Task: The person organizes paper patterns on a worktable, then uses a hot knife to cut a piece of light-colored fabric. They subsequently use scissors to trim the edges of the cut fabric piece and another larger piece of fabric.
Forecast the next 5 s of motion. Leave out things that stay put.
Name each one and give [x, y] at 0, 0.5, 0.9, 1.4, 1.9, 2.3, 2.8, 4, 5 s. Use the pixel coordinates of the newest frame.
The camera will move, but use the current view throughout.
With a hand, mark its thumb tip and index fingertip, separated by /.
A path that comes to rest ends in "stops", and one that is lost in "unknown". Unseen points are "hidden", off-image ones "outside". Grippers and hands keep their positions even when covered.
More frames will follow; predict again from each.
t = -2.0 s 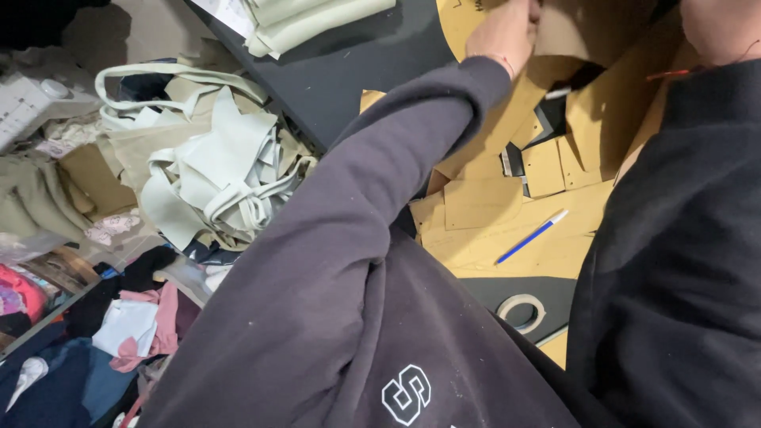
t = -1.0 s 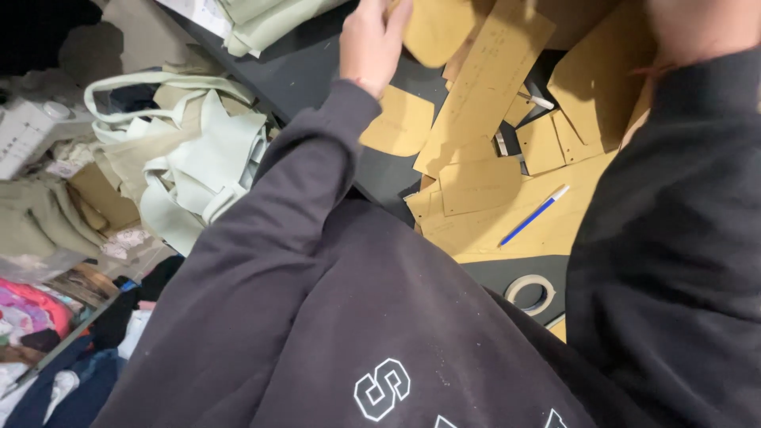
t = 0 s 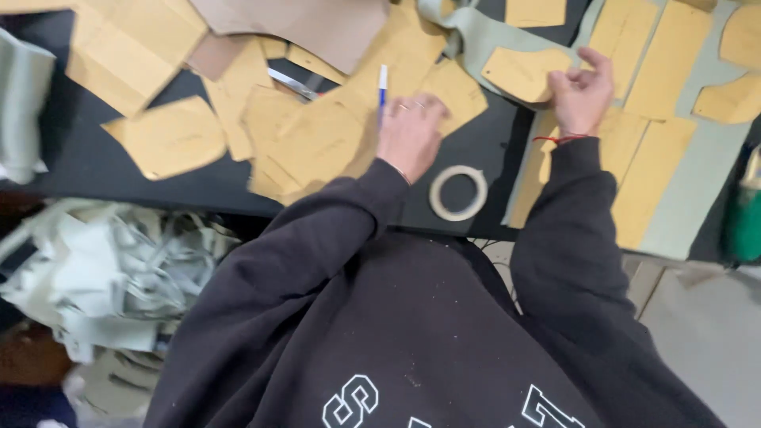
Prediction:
small curved yellow paper pattern: [527, 74] [527, 29] [527, 29] [527, 29] [496, 45] [492, 40] [489, 48] [472, 54] [472, 59]
blue pen with white cap: [383, 97] [388, 81] [543, 73] [601, 61] [525, 79] [521, 80] [510, 87] [554, 15] [471, 11]
stack of long yellow paper patterns: [357, 125] [357, 125] [357, 125] [301, 107] [282, 100] stops
left hand: [437, 134]/[439, 115] [390, 112]/[381, 98] [479, 101]/[480, 63] [391, 89]/[352, 36] [441, 50]/[423, 47] [454, 12]/[446, 45] [460, 47]/[458, 29] [472, 103]/[490, 67] [480, 103]/[494, 65]
right hand: [558, 74]/[586, 50] [534, 79]/[542, 62] [559, 67]/[558, 63] [622, 48]/[630, 32] [494, 84]/[530, 60] [491, 84]/[529, 65] [485, 86]/[515, 71] [559, 17]/outside [487, 2]/[483, 10]

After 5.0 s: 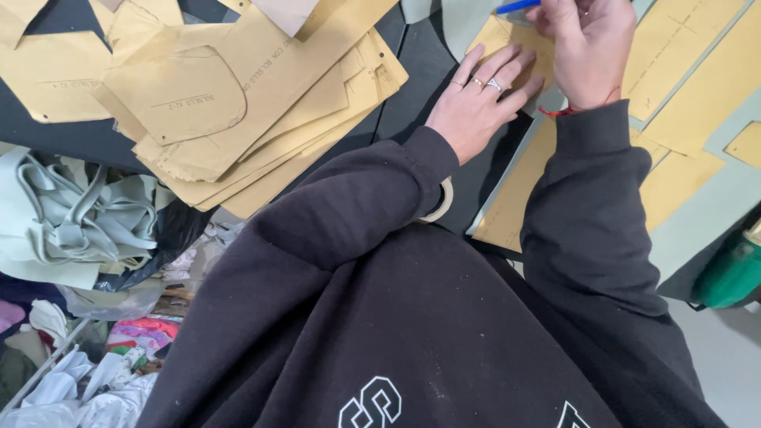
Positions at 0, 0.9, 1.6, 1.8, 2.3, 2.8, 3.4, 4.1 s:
small curved yellow paper pattern: [514, 57] [514, 57] [528, 45] [531, 50] [508, 44] stops
blue pen with white cap: [529, 4] [647, 33] [583, 82] [610, 93] [640, 38] [636, 52] [630, 77] [648, 87]
left hand: [511, 114]/[540, 75] [514, 106]/[534, 71] [477, 31]/[504, 28] [498, 37]/[512, 27] [515, 72]/[551, 34] [517, 66]/[556, 28] [510, 70]/[558, 32] [517, 71]/[566, 33]
right hand: outside/[545, 4] [619, 25]/[619, 24] [552, 76]/[548, 69] [579, 85]/[578, 81] [601, 47]/[598, 49] [610, 31]/[625, 26] [605, 55]/[610, 55] [622, 68]/[628, 69]

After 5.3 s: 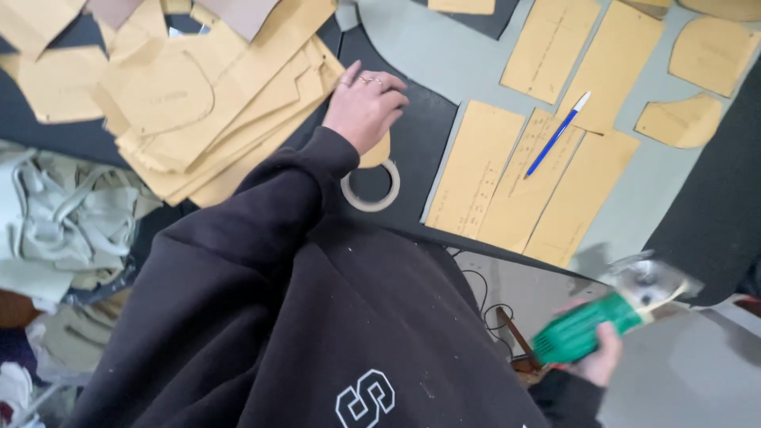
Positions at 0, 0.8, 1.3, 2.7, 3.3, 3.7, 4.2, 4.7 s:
small curved yellow paper pattern: [372, 137] [312, 115] stops
green electric fabric cutter: [601, 319] [415, 152] [437, 126] [515, 53] [508, 16] outside outside outside
left hand: [396, 108]/[398, 99] [428, 107]/[455, 89] [428, 97]/[449, 86] [441, 82]/[449, 71] [442, 81]/[449, 73] [454, 84]/[458, 65] [452, 78]/[454, 50] [453, 76]/[455, 51]
right hand: [605, 319]/[593, 297] [420, 160]/[433, 161] [443, 137]/[452, 141] [531, 108]/[542, 69] [533, 75]/[538, 32] [530, 55]/[531, 12] [557, 20]/outside [549, 6]/outside

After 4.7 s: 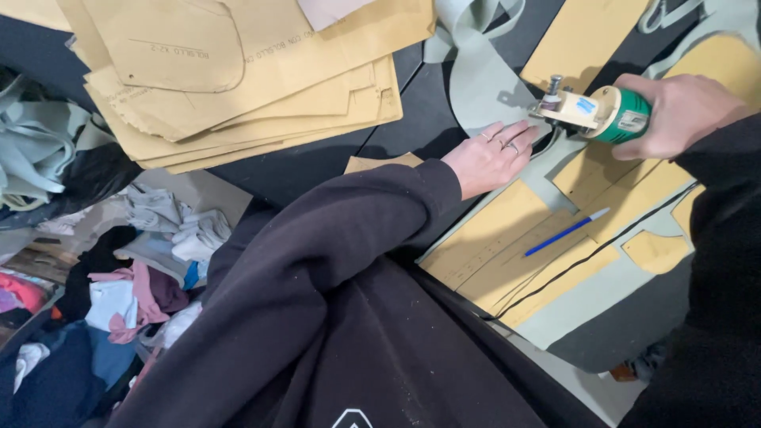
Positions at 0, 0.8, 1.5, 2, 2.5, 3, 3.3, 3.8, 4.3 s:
green electric fabric cutter: [598, 113] [563, 111] [545, 99] [536, 110] [508, 113] [488, 122] [476, 126] [615, 175] [620, 295]
small pale green fabric piece: [502, 109] [502, 109] [480, 125] [462, 144] [461, 148] [460, 152] [464, 153] [465, 144] [535, 87]
left hand: [509, 162]/[523, 141] [506, 159]/[520, 140] [490, 165]/[504, 151] [459, 183]/[478, 180] [461, 183]/[476, 180] [460, 181]/[469, 181] [462, 182]/[471, 181] [466, 186]/[491, 176] [535, 133]/[532, 120]
right hand: [621, 154]/[625, 102] [570, 153]/[580, 96] [566, 139]/[569, 72] [573, 141]/[564, 93] [551, 136]/[532, 83] [533, 138]/[522, 94] [521, 141]/[511, 97] [573, 194]/[604, 152] [570, 275]/[611, 301]

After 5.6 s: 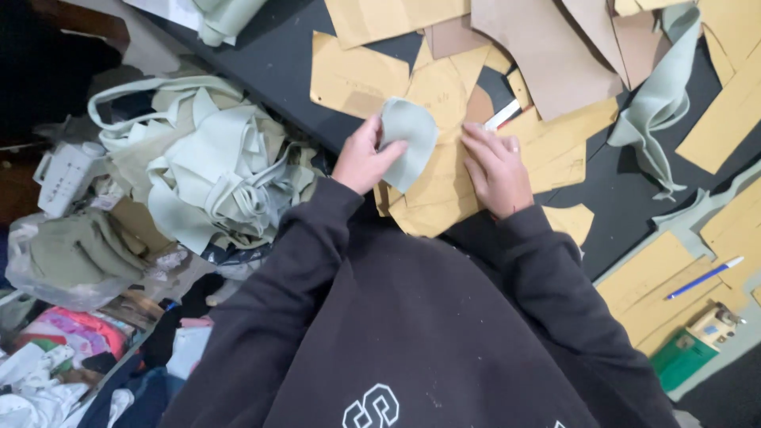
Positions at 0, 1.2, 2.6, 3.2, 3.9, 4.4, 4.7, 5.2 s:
small pale green fabric piece: [407, 143] [394, 115] [430, 96] [424, 97] [432, 103] [445, 105] stops
red-handled scissors: [499, 118] [495, 107] [497, 211] [494, 274] [501, 223] [481, 208] [485, 203] [483, 201]
stack of long yellow paper patterns: [499, 160] [504, 175] stops
left hand: [404, 147]/[398, 126] [394, 114]/[394, 92] [445, 118]/[430, 82] [438, 119]/[422, 85] [450, 122]/[430, 85] [465, 135]/[442, 96] stops
right hand: [466, 162]/[464, 140] [539, 105]/[536, 101] [487, 222]/[492, 211] [526, 314]/[499, 281] [484, 263]/[474, 227] [466, 244]/[461, 207] [463, 240]/[464, 200] [457, 235]/[465, 201]

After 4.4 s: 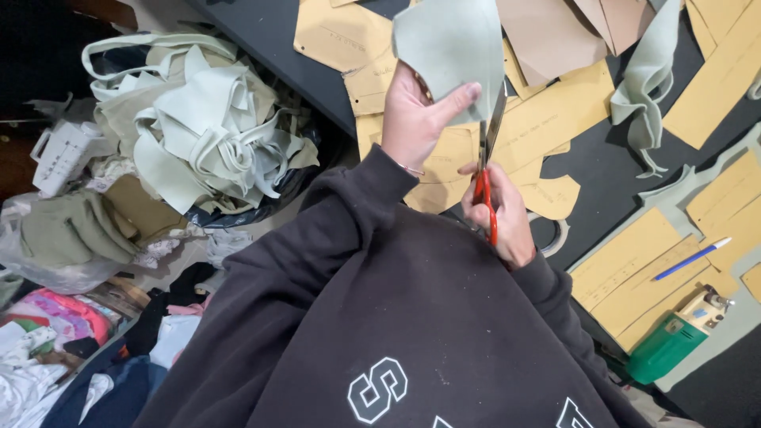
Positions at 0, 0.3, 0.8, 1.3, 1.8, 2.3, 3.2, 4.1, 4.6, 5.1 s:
small pale green fabric piece: [452, 55] [456, 58] [455, 61] [469, 73] [459, 77] [463, 89] [456, 105] [443, 115] [431, 115] [428, 119]
red-handled scissors: [484, 166] [489, 162] [488, 164] [499, 149] [492, 157] [496, 144] [493, 146] [486, 165] [485, 167] [483, 174]
left hand: [472, 88]/[449, 45] [475, 95]/[454, 54] [472, 93]/[453, 49] [484, 112]/[470, 71] [480, 98]/[469, 61] [483, 96]/[472, 69] [474, 91]/[464, 73] [467, 106]/[461, 93] [457, 109]/[454, 95] [453, 111]/[453, 100]
right hand: [466, 206]/[464, 172] [464, 202]/[467, 164] [457, 201]/[469, 167] [466, 188]/[476, 152] [462, 197]/[473, 163] [462, 183]/[479, 163] [473, 184]/[478, 151] [461, 205]/[468, 165] [460, 209]/[469, 176] [460, 217]/[467, 178]

